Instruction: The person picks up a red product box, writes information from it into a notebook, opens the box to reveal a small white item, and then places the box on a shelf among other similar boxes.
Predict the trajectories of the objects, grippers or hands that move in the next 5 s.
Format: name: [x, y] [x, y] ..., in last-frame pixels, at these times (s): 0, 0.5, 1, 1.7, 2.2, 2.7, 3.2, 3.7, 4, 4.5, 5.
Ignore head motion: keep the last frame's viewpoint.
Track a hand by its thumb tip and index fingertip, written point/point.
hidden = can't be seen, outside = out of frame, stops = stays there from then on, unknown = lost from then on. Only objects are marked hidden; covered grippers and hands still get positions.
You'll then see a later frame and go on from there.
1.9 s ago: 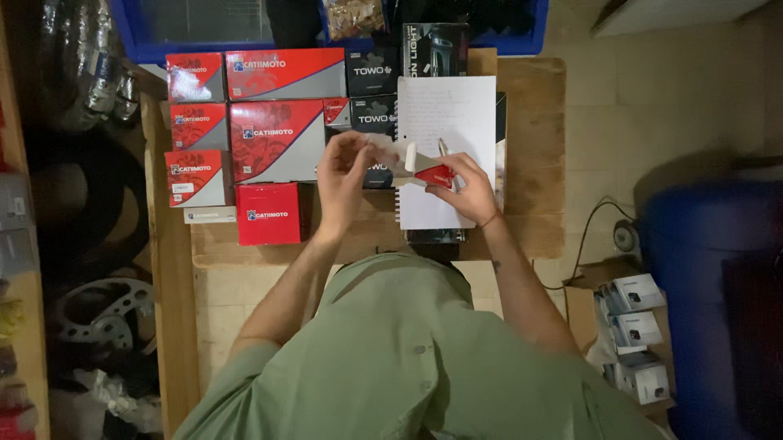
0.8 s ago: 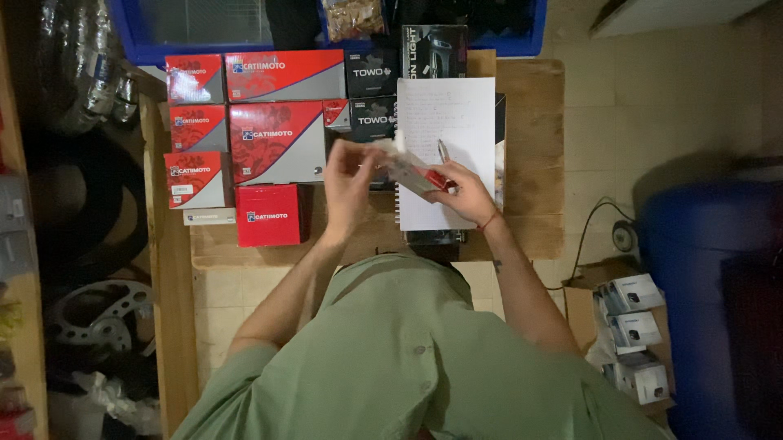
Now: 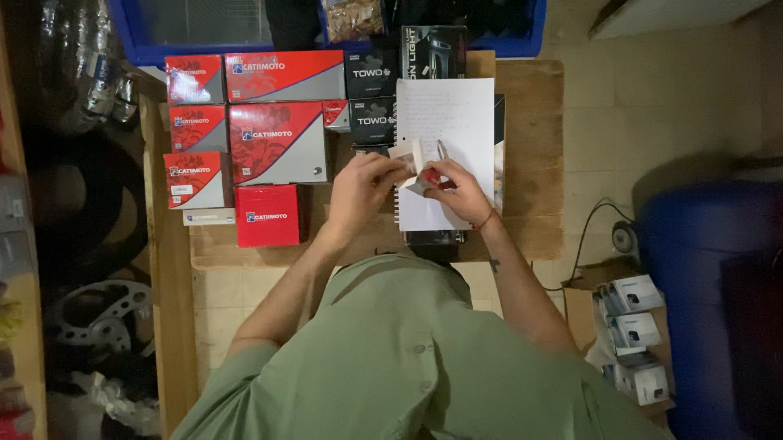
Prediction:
slim red Catimoto box: [426, 177] [426, 176] [425, 177] [426, 177] [422, 170] [420, 184] [421, 169] [420, 163] [417, 163] stops
left hand: [404, 174]/[405, 168] [402, 176]/[409, 171] [400, 175]/[412, 171] [416, 181]/[413, 171] [419, 189]/[419, 162] [419, 191]/[422, 168] [412, 202]/[393, 148] [405, 192]/[394, 153] [401, 184]/[389, 147] [396, 179]/[391, 146] [396, 179]/[390, 145]
right hand: [422, 192]/[423, 164] [419, 192]/[423, 163] [420, 191]/[421, 164] [419, 194]/[418, 167] [414, 196]/[412, 176] [422, 189]/[439, 139] [445, 165]/[456, 153] [460, 164]/[458, 136] [459, 162]/[454, 139] [455, 164]/[451, 146] [451, 163]/[446, 143]

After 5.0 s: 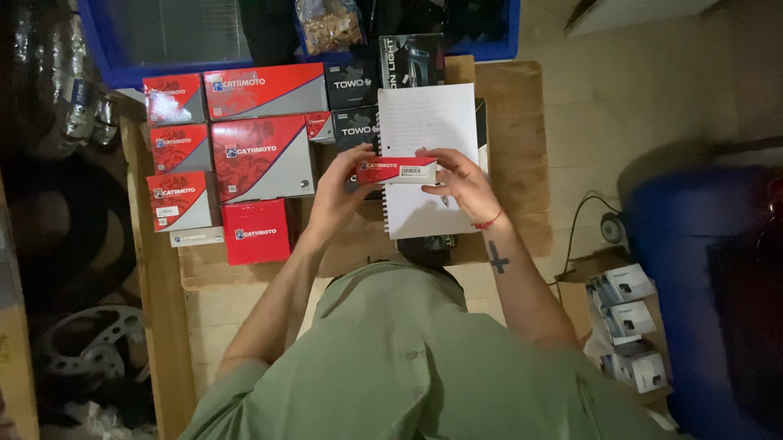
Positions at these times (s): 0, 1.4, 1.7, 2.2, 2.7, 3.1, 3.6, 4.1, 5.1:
slim red Catimoto box: [396, 171] [385, 172] [380, 169] [387, 180] [408, 208] [408, 209] [405, 209] [405, 208] [363, 164]
silver pen: [444, 199] [433, 171] [438, 168] [479, 169] [468, 163] [469, 164] [468, 166] [467, 167] [444, 125]
left hand: [381, 188]/[373, 156] [364, 195]/[353, 160] [361, 196]/[346, 164] [364, 202]/[355, 170] [380, 229]/[381, 196] [381, 231]/[383, 197] [376, 229]/[380, 196] [374, 228]/[377, 195] [338, 184]/[328, 157]
right hand: [434, 169]/[429, 150] [437, 186]/[444, 183] [438, 185]/[441, 178] [449, 172]/[454, 166] [441, 169]/[442, 164] [442, 172]/[443, 166] [441, 171]/[443, 166] [441, 172]/[443, 167] [441, 141]/[451, 113]

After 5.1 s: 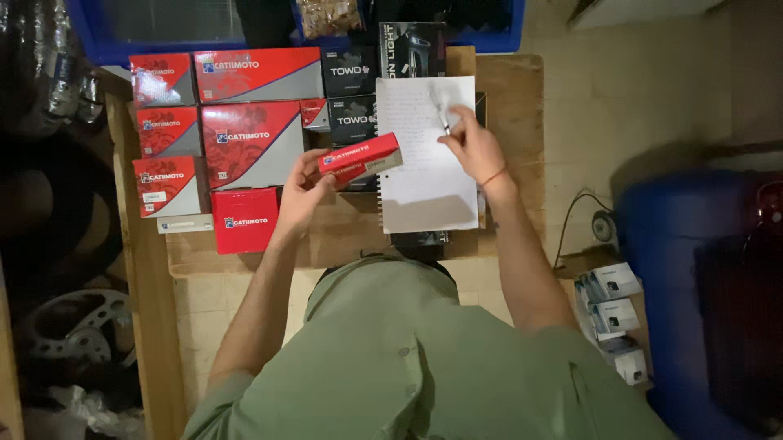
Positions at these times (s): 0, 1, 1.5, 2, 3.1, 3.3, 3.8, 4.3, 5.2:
slim red Catimoto box: [361, 159] [390, 169] [378, 187] [281, 207] [103, 254] [69, 274] outside outside outside
silver pen: [444, 122] [425, 140] [425, 140] [425, 140] [425, 140] [425, 140] [425, 140] hidden hidden
left hand: [334, 179]/[325, 151] [360, 190]/[350, 151] [344, 210]/[328, 170] [249, 242]/[220, 200] [89, 299]/[37, 279] [58, 322]/outside outside outside outside
right hand: [441, 138]/[452, 110] [430, 159]/[416, 150] [420, 193]/[410, 153] [335, 199]/[329, 171] [151, 233]/[130, 201] [116, 243]/[92, 218] outside outside outside

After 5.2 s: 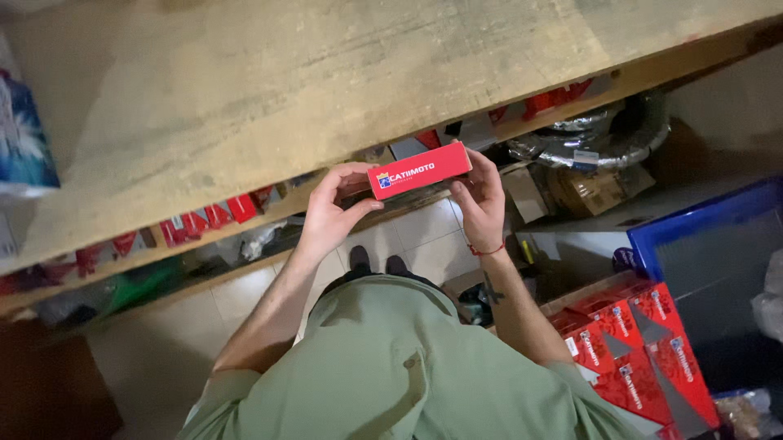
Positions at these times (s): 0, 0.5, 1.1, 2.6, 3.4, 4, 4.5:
slim red Catimoto box: [420, 170] [403, 147] [390, 135] [224, 136] [135, 135] [108, 113] [98, 108]
left hand: [383, 207]/[369, 167] [365, 173]/[349, 138] [350, 164]/[336, 124] [183, 170]/[172, 141] [123, 178]/[90, 140] [111, 156]/[69, 118] [110, 158]/[62, 114]
right hand: [454, 181]/[468, 148] [443, 161]/[452, 144] [429, 150]/[446, 121] [272, 151]/[262, 119] [192, 156]/[167, 123] [163, 137]/[144, 98] [152, 134]/[136, 92]

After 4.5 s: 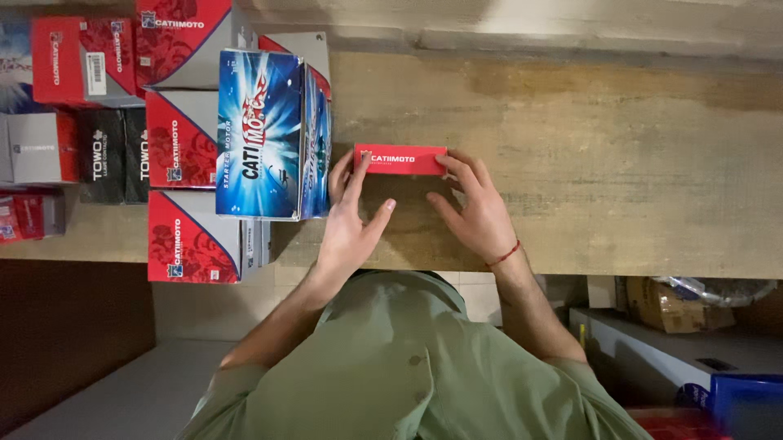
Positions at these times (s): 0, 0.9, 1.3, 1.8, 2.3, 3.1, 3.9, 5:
slim red Catimoto box: [400, 160] [403, 161] [403, 161] [401, 160] [402, 168] [375, 178] [401, 164] [381, 154]
left hand: [391, 206]/[369, 156] [398, 211]/[374, 154] [400, 214]/[373, 155] [398, 210]/[369, 150] [399, 214]/[376, 152] [387, 221]/[396, 189] [393, 222]/[379, 165] [401, 222]/[381, 165]
right hand: [430, 195]/[438, 158] [427, 205]/[440, 157] [422, 210]/[440, 160] [423, 208]/[441, 156] [429, 201]/[444, 172] [398, 227]/[397, 197] [437, 184]/[434, 160] [407, 199]/[413, 156]

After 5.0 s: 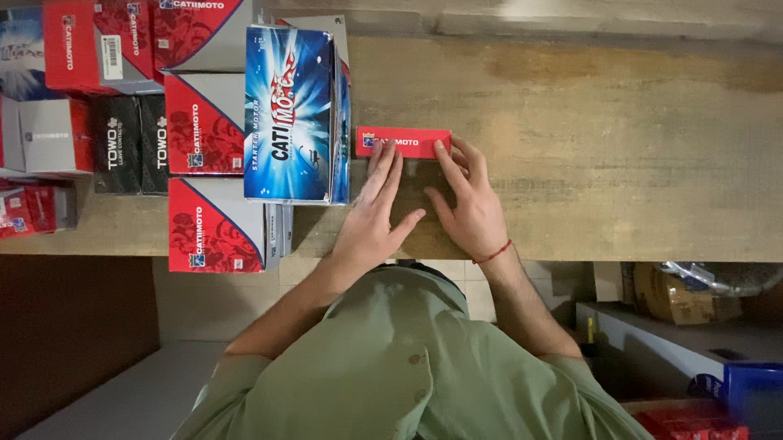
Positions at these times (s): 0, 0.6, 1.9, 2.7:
left hand: [422, 212]/[403, 154] [424, 232]/[442, 224] [523, 378]/[496, 371] outside
right hand: [427, 189]/[435, 144] [457, 221]/[448, 214] [533, 400]/[533, 394] outside

